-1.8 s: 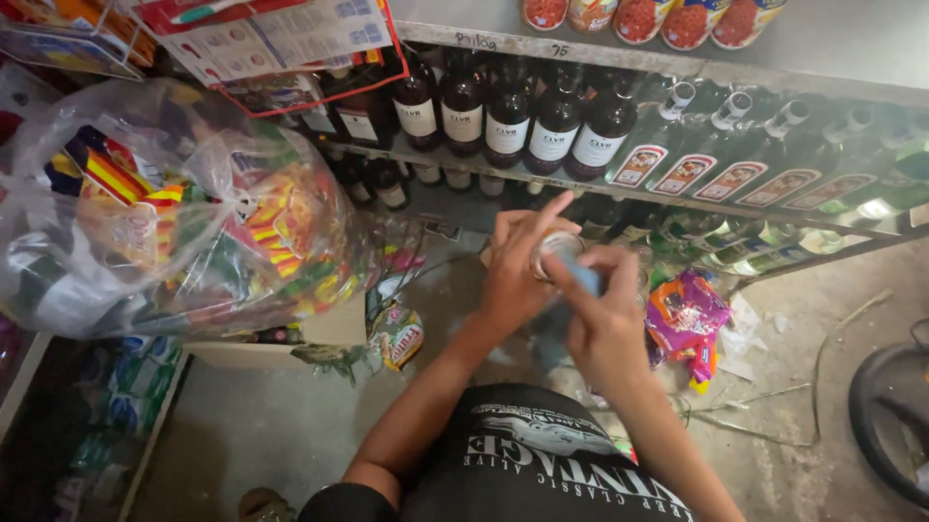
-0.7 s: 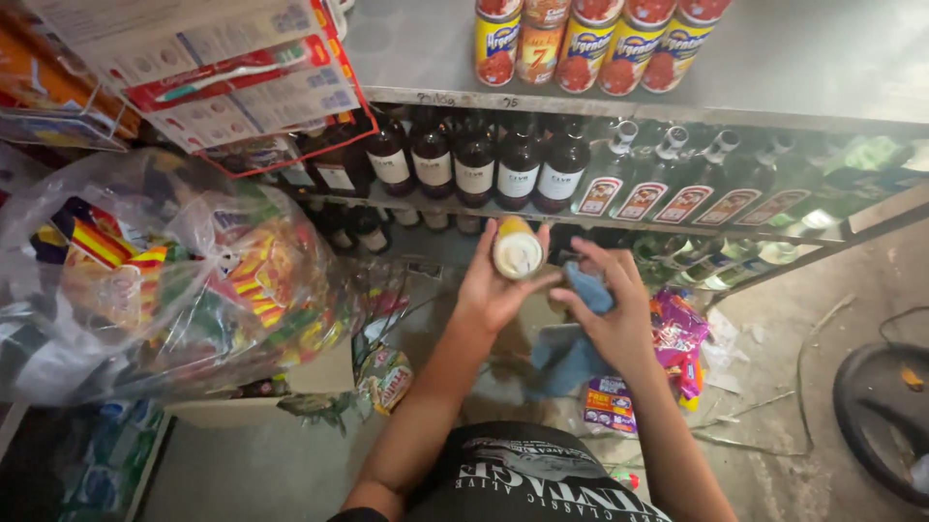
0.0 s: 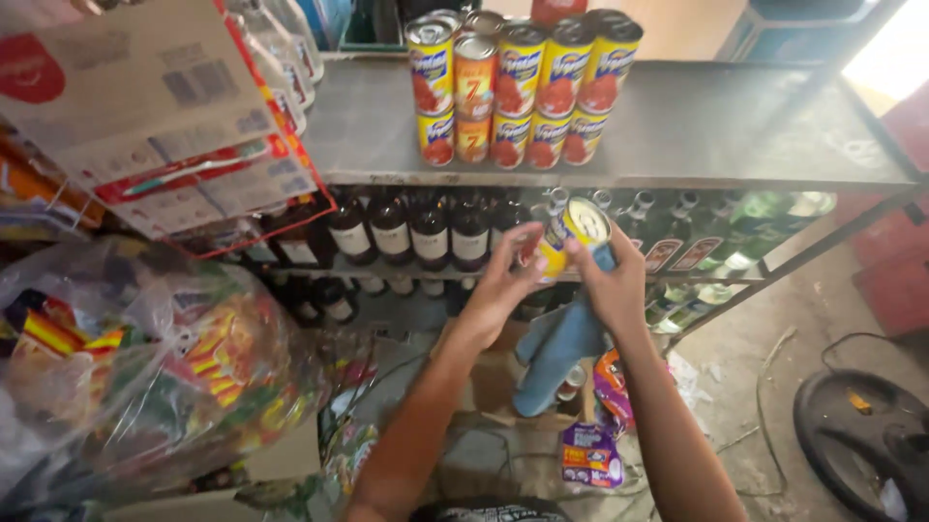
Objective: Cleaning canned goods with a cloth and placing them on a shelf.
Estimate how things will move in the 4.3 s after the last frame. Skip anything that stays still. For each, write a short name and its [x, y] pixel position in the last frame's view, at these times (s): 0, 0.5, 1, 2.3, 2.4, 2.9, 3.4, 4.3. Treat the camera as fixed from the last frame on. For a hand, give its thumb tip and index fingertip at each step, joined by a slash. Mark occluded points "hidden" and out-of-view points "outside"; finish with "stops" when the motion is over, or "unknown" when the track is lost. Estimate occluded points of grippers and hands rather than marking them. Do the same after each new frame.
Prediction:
yellow Argentina corned beef can: [572, 238] [572, 207] [646, 163] [614, 154] stops
blue cleaning cloth: [560, 345] [587, 319] [597, 295] [604, 293] [603, 291] [581, 402] [592, 459] [577, 441]
yellow Argentina corned beef can: hidden hidden [575, 374] [575, 374] [575, 374] [575, 374] [589, 403] [578, 380]
left hand: [542, 260]/[538, 230] [588, 236]/[546, 193] [611, 220]/[601, 168] [600, 231]/[612, 179] [602, 239]/[618, 189] [576, 347]/[589, 325] [571, 425]/[570, 392] [585, 395]/[571, 362]
right hand: [566, 246]/[581, 217] [577, 224]/[575, 207] [635, 178]/[660, 167] [629, 207]/[642, 171] [636, 224]/[642, 188] [592, 340]/[588, 322] [606, 428]/[613, 408] [585, 424]/[592, 387]

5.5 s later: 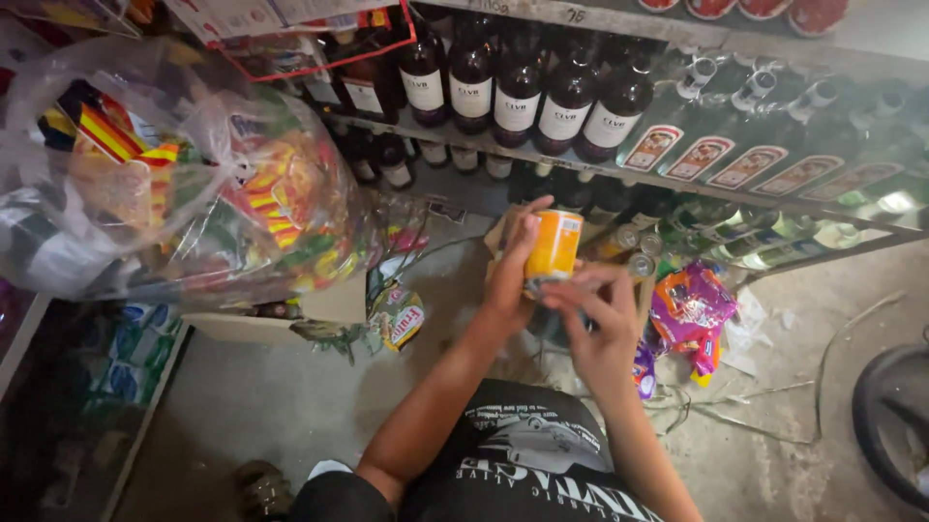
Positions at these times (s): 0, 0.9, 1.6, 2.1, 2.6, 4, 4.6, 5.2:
blue cleaning cloth: [552, 319] [552, 309] [553, 315] [566, 311] [567, 317] [589, 242] [576, 253] [557, 319]
yellow Argentina corned beef can: [552, 246] [555, 258] [575, 253] [588, 254] [584, 257] [565, 234] [548, 225] [547, 235]
left hand: [525, 219]/[550, 203] [524, 210]/[553, 205] [547, 205]/[582, 206] [576, 224]/[596, 206] [569, 226]/[595, 223] [552, 203]/[569, 198] [578, 252]/[559, 204] [524, 204]/[529, 209]
right hand: [553, 304]/[551, 287] [573, 279]/[572, 270] [569, 284]/[571, 275] [574, 270]/[583, 266] [589, 266]/[590, 259] [604, 258]/[613, 211] [574, 250]/[584, 232] [553, 282]/[551, 249]

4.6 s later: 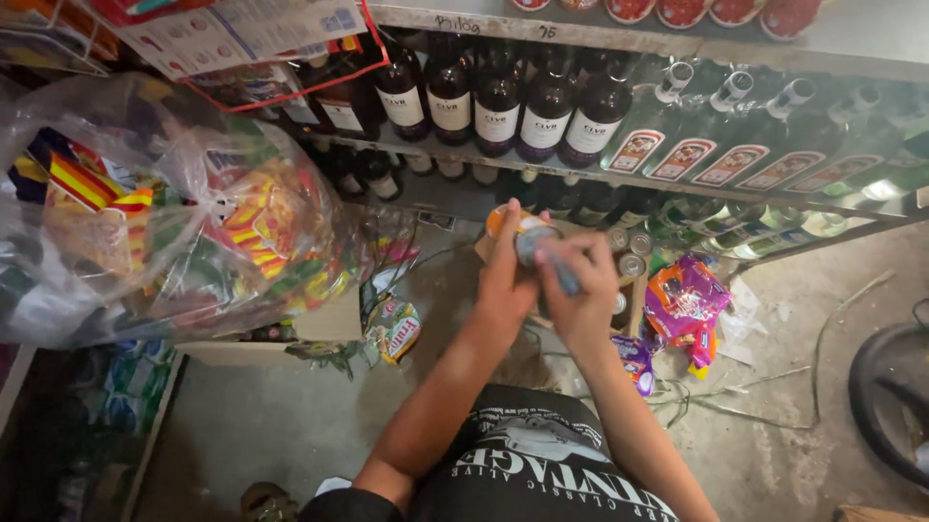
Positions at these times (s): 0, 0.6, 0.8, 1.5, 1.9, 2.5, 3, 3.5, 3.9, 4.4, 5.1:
blue cleaning cloth: [549, 258] [534, 324] [530, 317] [545, 315] [542, 312] [539, 309] [533, 305] [516, 294] [521, 285] [515, 300] [522, 299]
yellow Argentina corned beef can: [520, 232] [521, 241] [518, 239] [514, 234] [516, 232] [519, 233] [511, 232] [501, 228] [498, 229] [491, 221] [520, 232]
left hand: [551, 257]/[530, 210] [497, 212]/[503, 216] [492, 207]/[502, 215] [542, 251]/[507, 206] [492, 205]/[501, 208] [497, 204]/[510, 204] [486, 203]/[495, 203] [480, 196]/[495, 198] [480, 201]/[493, 201] [492, 210]/[498, 197] [526, 234]/[525, 175]
right hand: [547, 255]/[554, 237] [528, 288]/[522, 256] [549, 298]/[523, 265] [567, 281]/[553, 239] [565, 298]/[539, 263] [567, 291]/[544, 251] [554, 304]/[527, 266] [538, 297]/[511, 264] [545, 291]/[528, 249] [552, 293]/[532, 251] [556, 294]/[520, 253]

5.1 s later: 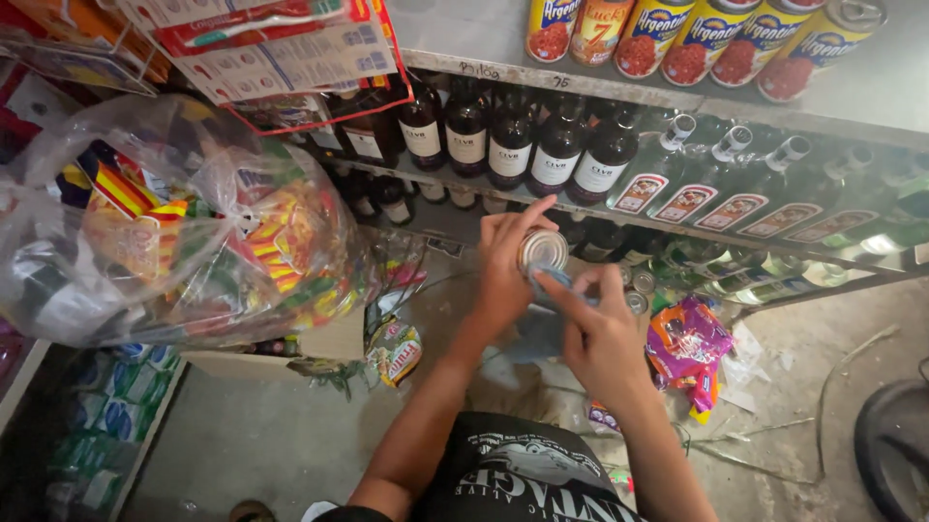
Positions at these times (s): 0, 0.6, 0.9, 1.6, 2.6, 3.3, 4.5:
blue cleaning cloth: [540, 319] [574, 317] [545, 329] [560, 323] [554, 336] [554, 323] [569, 297]
left hand: [547, 256]/[550, 200] [564, 266]/[568, 213] [554, 270]/[563, 222] [556, 269]/[565, 237] [561, 275]/[561, 239] [561, 271]/[565, 237] [527, 213]/[567, 205]
right hand: [573, 316]/[541, 274] [597, 323]/[566, 265] [579, 337]/[536, 290] [600, 312]/[566, 255] [595, 308]/[560, 254] [584, 327]/[539, 280] [595, 306]/[555, 262]

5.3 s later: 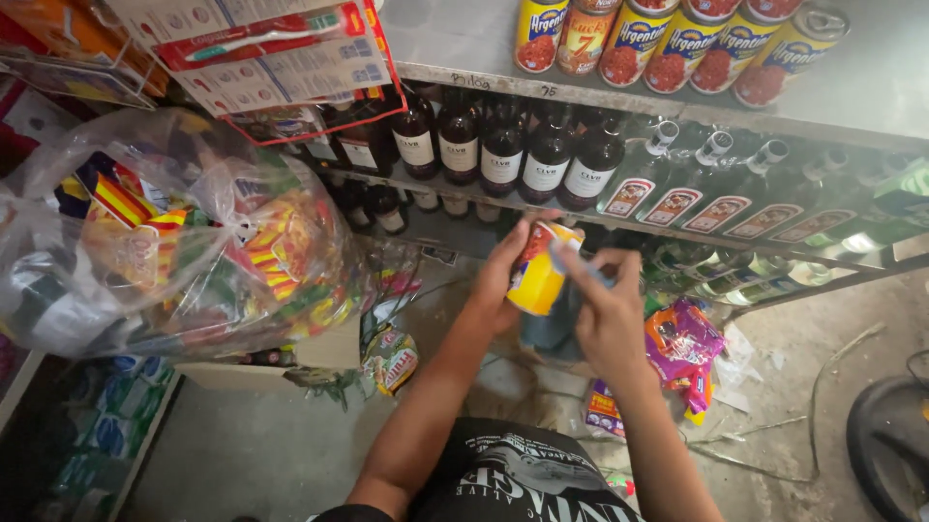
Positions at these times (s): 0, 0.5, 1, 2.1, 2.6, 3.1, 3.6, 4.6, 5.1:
blue cleaning cloth: [553, 322] [549, 337] [542, 331] [543, 336] [533, 334] [535, 326] [540, 328] [549, 319] [546, 331]
yellow Argentina corned beef can: [543, 267] [543, 267] [538, 259] [539, 268] [530, 266] [516, 253] [525, 255] [531, 249] [529, 246]
left hand: [521, 221]/[554, 212] [517, 222]/[552, 214] [514, 223]/[542, 204] [511, 231]/[545, 215] [502, 233]/[533, 220] [490, 225]/[515, 224] [498, 226]/[514, 231] [506, 217]/[538, 224] [504, 212]/[535, 219]
right hand: [590, 298]/[553, 255] [588, 298]/[547, 258] [575, 297]/[541, 256] [573, 313]/[534, 279] [564, 329]/[526, 287] [562, 317]/[544, 267] [567, 331]/[530, 285] [581, 326]/[540, 271] [585, 327]/[551, 263]

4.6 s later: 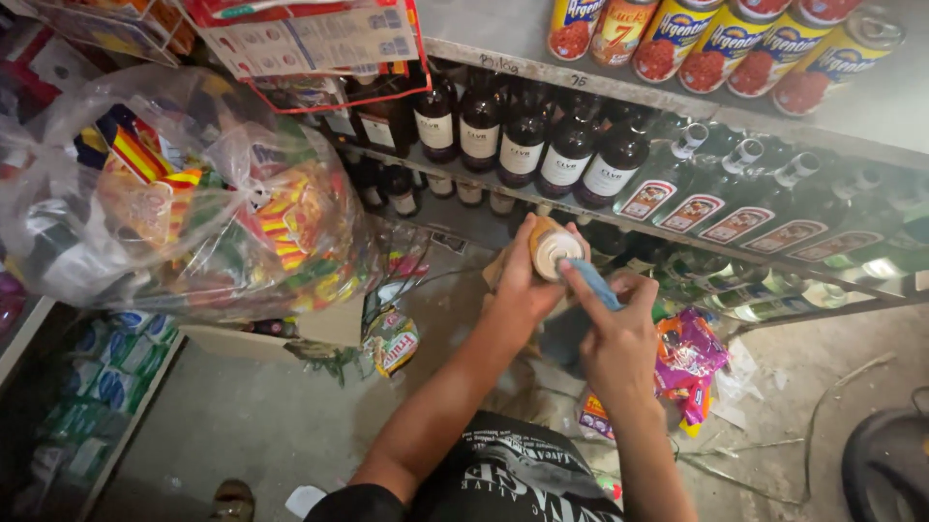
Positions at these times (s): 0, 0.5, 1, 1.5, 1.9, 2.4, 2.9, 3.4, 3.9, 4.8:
blue cleaning cloth: [569, 322] [565, 334] [590, 347] [570, 323] [559, 333] [562, 333] [559, 334] [556, 315] [541, 332] [552, 333]
yellow Argentina corned beef can: [553, 249] [552, 246] [565, 236] [577, 244] [570, 245] [565, 252] [567, 256] [573, 258] [521, 220] [580, 247]
left hand: [532, 215]/[564, 225] [530, 209]/[561, 219] [597, 245]/[577, 190] [596, 256]/[598, 212] [585, 251]/[590, 221] [585, 257]/[590, 230] [586, 264]/[593, 233] [582, 263]/[601, 216] [542, 228]/[504, 168] [550, 255]/[562, 216]
right hand: [600, 333]/[565, 273] [605, 334]/[577, 266] [633, 289]/[628, 247] [595, 314]/[579, 258] [589, 328]/[563, 267] [596, 326]/[572, 264] [595, 330]/[563, 266] [581, 324]/[570, 271] [577, 310]/[566, 288] [588, 259]/[614, 237]

